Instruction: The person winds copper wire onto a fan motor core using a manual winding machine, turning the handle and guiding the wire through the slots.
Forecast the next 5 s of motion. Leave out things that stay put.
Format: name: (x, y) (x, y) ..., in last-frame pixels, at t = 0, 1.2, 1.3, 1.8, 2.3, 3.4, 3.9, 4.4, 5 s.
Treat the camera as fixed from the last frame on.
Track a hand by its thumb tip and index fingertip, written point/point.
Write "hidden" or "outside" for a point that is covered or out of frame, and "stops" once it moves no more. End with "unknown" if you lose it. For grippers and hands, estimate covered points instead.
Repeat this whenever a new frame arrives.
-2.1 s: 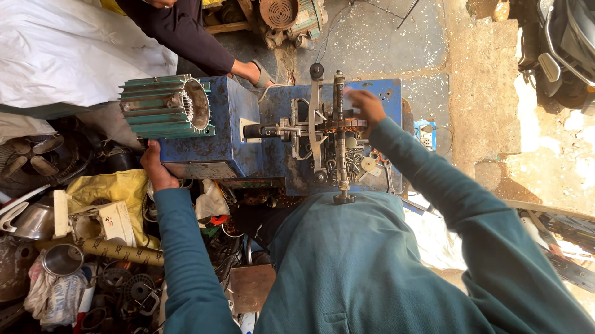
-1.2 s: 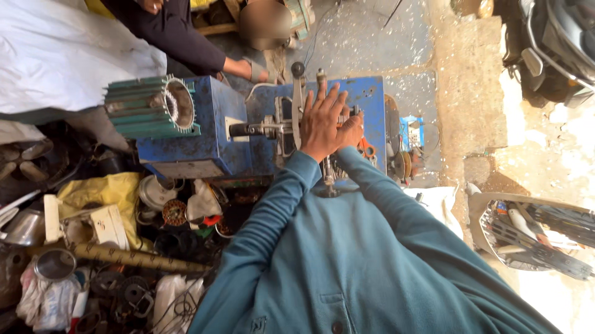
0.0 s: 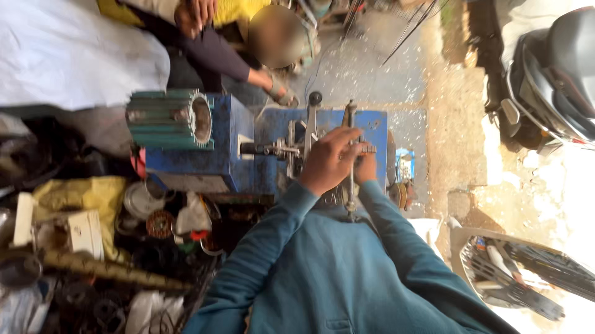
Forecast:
copper-wound fan motor core on shaft: (359, 148) (346, 146) (345, 146) (345, 147) (346, 148) (340, 140) (346, 135) (353, 148) (348, 151)
metal lever with black knobs: (310, 139) (310, 139) (310, 139) (310, 139) (310, 139) (310, 139) (310, 139) (311, 144) (309, 154)
left hand: (358, 148)/(359, 135) (318, 150)/(319, 146) (315, 147)/(317, 146) (323, 149)/(330, 144) (338, 155)/(339, 150) (333, 164)/(336, 155) (331, 166)/(340, 150) (332, 144)/(329, 144) (340, 130)/(334, 125)
right hand: (352, 155)/(362, 141) (342, 154)/(351, 143) (342, 154)/(351, 143) (342, 155)/(350, 143) (344, 155)/(353, 143) (346, 152)/(345, 137) (352, 154)/(351, 144) (343, 175)/(342, 152) (378, 152)/(368, 145)

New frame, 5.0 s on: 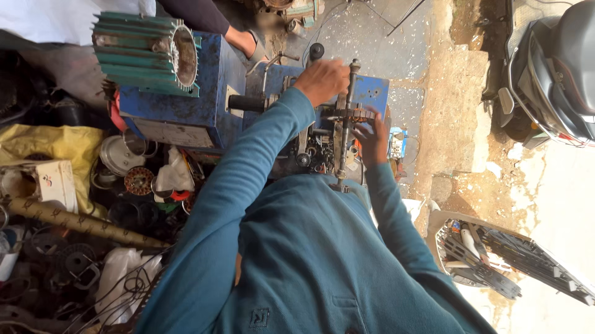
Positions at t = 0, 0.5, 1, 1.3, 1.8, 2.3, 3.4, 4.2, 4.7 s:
copper-wound fan motor core on shaft: (349, 114) (353, 115) (340, 116) (332, 114) (327, 114) (327, 115) (334, 118) (331, 117) (344, 122)
metal lever with black knobs: (306, 121) (310, 118) (309, 125) (313, 131) (314, 137) (314, 139) (314, 133) (314, 134) (314, 114)
left hand: (342, 93)/(336, 87) (347, 76)/(338, 75) (342, 70)/(333, 76) (345, 69)/(337, 69) (342, 68)/(337, 72) (343, 68)/(337, 73) (342, 71)/(337, 74) (336, 71)/(337, 73) (287, 104)/(291, 95)
right hand: (380, 118)/(369, 111) (358, 125)/(363, 122) (353, 116)/(361, 98) (314, 118)/(319, 116) (316, 117)/(315, 114) (314, 115)/(319, 115) (344, 117)/(335, 113) (339, 117)/(329, 112) (374, 88)/(363, 86)

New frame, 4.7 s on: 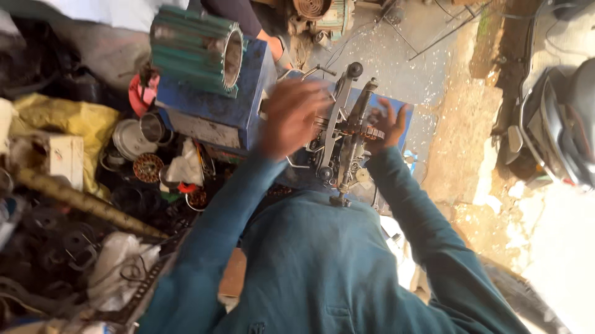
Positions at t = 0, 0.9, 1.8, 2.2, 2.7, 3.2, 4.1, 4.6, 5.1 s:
left hand: (316, 109)/(323, 101) (134, 80)/(157, 77) (208, 158)/(213, 158) (261, 164)/(269, 162) (244, 167)/(253, 167) (142, 91)/(154, 81) (167, 86)/(167, 78) (165, 86)/(172, 84) (162, 86)/(171, 84)
right hand: (395, 102)/(384, 97) (392, 105)/(377, 103) (362, 102)/(363, 102) (364, 101)/(363, 103) (364, 100)/(362, 101) (365, 103)/(361, 99) (361, 109)/(356, 106) (359, 110)/(357, 107) (359, 109)/(357, 111)

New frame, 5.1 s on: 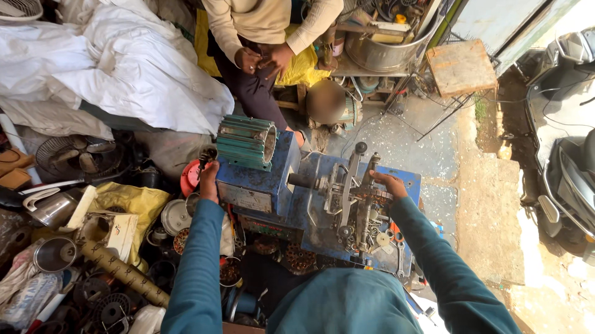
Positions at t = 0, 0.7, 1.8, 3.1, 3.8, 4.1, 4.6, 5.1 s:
left hand: (216, 162)/(222, 161) (214, 162)/(221, 160) (208, 156)/(211, 151) (206, 157)/(209, 154) (208, 156)/(211, 151) (208, 157)/(208, 153) (208, 158)/(213, 155) (210, 159)/(215, 155)
right hand: (375, 175)/(374, 179) (372, 175)/(373, 171) (370, 165)/(371, 161) stops

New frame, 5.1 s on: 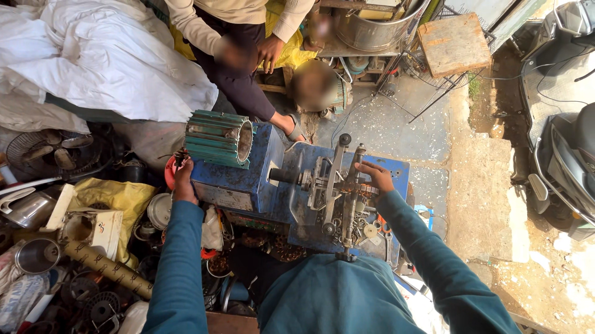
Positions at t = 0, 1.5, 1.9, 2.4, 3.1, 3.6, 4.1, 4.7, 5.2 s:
left hand: (188, 162)/(193, 156) (189, 161)/(194, 155) (190, 161)/(195, 157) (189, 161)/(194, 155) (189, 161)/(193, 156) (189, 161)/(194, 155) (190, 161)/(194, 157) (182, 156)/(187, 149) (182, 152)/(181, 145)

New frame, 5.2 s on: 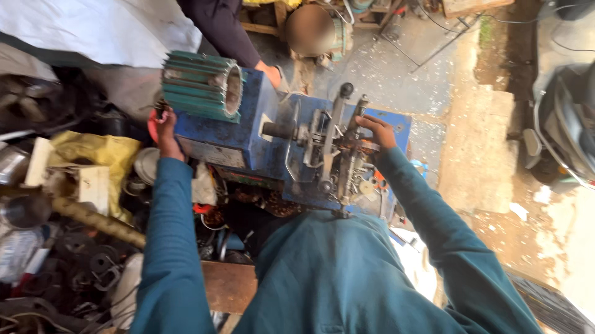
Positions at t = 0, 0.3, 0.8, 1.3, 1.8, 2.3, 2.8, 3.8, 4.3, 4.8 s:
copper-wound fan motor core on shaft: (357, 146) (358, 143) (357, 143) (360, 144) (357, 144) (359, 143) (358, 143) (362, 146) (384, 156) (380, 146)
left hand: (170, 112)/(168, 104) (172, 114)/(177, 107) (171, 116)/(175, 108) (171, 118)/(174, 111) (171, 119)/(174, 112) (171, 118)/(175, 109) (171, 118)/(176, 109) (331, 148)/(329, 142) (407, 174)/(420, 157) (357, 127)/(362, 126)
right hand: (360, 121)/(362, 115) (361, 118)/(361, 113) (361, 119)/(363, 114) (364, 119)/(363, 114) (361, 119)/(362, 115) (362, 119)/(363, 113) (362, 119)/(362, 114) (349, 158)/(380, 133) (362, 151)/(383, 132) (366, 150)/(373, 135)

